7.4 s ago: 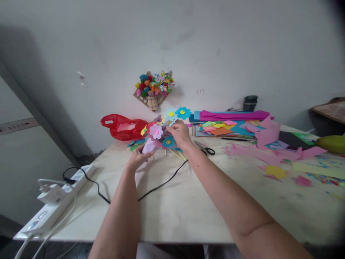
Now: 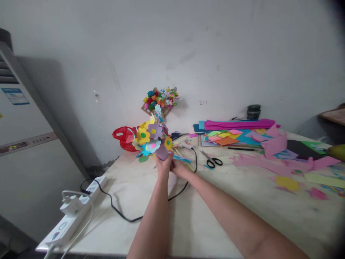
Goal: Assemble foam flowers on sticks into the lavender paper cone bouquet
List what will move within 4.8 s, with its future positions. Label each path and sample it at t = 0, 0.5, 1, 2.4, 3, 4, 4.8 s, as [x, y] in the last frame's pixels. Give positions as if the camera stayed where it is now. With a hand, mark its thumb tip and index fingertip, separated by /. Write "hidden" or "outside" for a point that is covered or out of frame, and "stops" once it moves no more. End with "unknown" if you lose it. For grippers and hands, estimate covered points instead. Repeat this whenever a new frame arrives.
flower bouquet in lavender paper cone: [155, 139] hidden hidden [150, 139] [145, 139] [160, 145] [160, 143]
right hand: [167, 168]/[166, 164] [176, 165]/[171, 161] [173, 151]/[170, 148] [185, 149]/[184, 153] [183, 158]/[181, 159] [183, 147]/[183, 149] [191, 136]/[192, 139]

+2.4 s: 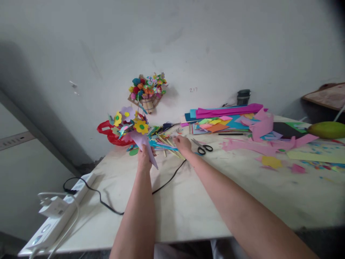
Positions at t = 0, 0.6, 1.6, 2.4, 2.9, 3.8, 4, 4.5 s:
flower bouquet in lavender paper cone: [135, 130] [130, 131] [148, 136] [149, 134] [148, 133] [151, 132] stops
blue foam flower with yellow center: hidden hidden [142, 110] [143, 111] [144, 112] [149, 113] [149, 114] [151, 113]
blue foam flower on blue stick: hidden hidden hidden [193, 102] [212, 87] [189, 91] [184, 96] [181, 102]
left hand: [144, 142]/[149, 142] [148, 142]/[142, 144] [149, 148]/[146, 146] [149, 149]/[142, 147] [149, 149]/[141, 147] [151, 149]/[142, 147] stops
right hand: [175, 138]/[174, 142] [174, 148]/[171, 149] [172, 136]/[172, 138] [180, 124]/[181, 127] [189, 112]/[192, 111] [166, 119]/[167, 123] [163, 123]/[165, 127] [163, 126]/[164, 128]

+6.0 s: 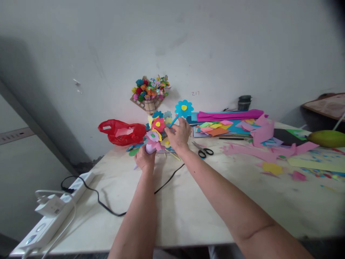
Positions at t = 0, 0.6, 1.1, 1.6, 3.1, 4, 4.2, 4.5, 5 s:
blue foam flower with yellow center: [158, 114] [158, 114] [156, 114] [155, 114] hidden hidden [153, 112] [150, 112] hidden
blue foam flower on blue stick: [184, 109] [179, 116] [171, 125] [168, 124] hidden [151, 115] [156, 121] [159, 124] [141, 116]
right hand: [166, 128]/[168, 132] [164, 128]/[166, 133] [162, 130]/[165, 122] [163, 130]/[164, 123] [175, 120]/[173, 123] [169, 146]/[168, 144] [165, 150]/[165, 148] [164, 152]/[164, 150] [162, 155]/[160, 152]

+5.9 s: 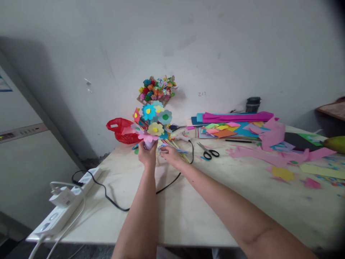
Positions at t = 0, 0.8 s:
blue foam flower on blue stick: [149, 112] [123, 114]
left hand: [156, 141]/[146, 142] [149, 140]/[152, 142]

